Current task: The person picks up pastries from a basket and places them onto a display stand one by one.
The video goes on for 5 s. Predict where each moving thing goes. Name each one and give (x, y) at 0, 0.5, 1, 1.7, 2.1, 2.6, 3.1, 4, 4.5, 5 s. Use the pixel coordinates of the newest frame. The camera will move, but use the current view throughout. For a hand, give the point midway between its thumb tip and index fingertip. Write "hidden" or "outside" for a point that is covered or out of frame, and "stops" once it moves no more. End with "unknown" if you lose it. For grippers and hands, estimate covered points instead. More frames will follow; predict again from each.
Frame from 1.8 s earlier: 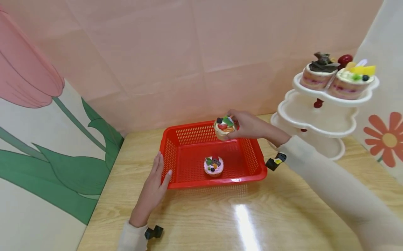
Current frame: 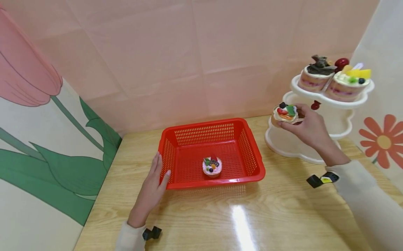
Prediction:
cream cupcake with strawberry and green leaf: (285, 114) (296, 110) stops
right hand: (292, 116) (302, 110) (305, 107) (305, 108) (309, 113) (311, 117) (294, 127) (253, 153) (239, 158) (230, 163)

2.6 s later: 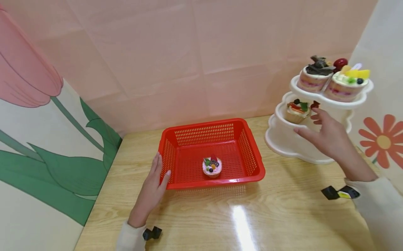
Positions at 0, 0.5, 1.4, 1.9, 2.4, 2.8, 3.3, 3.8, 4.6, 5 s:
right hand: (311, 117) (294, 127) (253, 153) (239, 158) (231, 163) (226, 163) (223, 161) (221, 163) (221, 167) (222, 169)

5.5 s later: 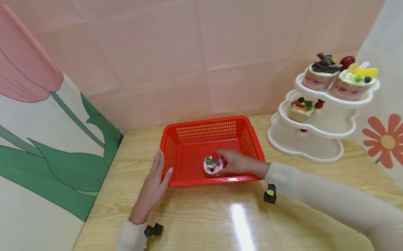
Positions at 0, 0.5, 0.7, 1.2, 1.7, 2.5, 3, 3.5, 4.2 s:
pink frosted cupcake with fruit: (213, 165) (214, 164) (213, 161) (212, 154) (218, 148) (238, 147) (251, 148) (272, 143) (311, 138)
right hand: (223, 167) (223, 166) (222, 163) (220, 156) (226, 151) (246, 147) (259, 149) (281, 145) (321, 140)

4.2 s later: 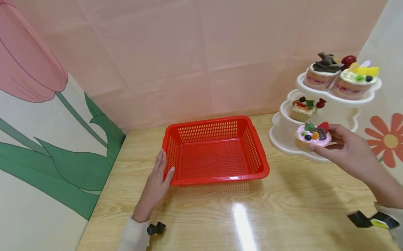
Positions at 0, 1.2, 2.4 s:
pink frosted cupcake with fruit: (313, 137) (341, 121) (335, 117)
right hand: (322, 139) (352, 124) (342, 118)

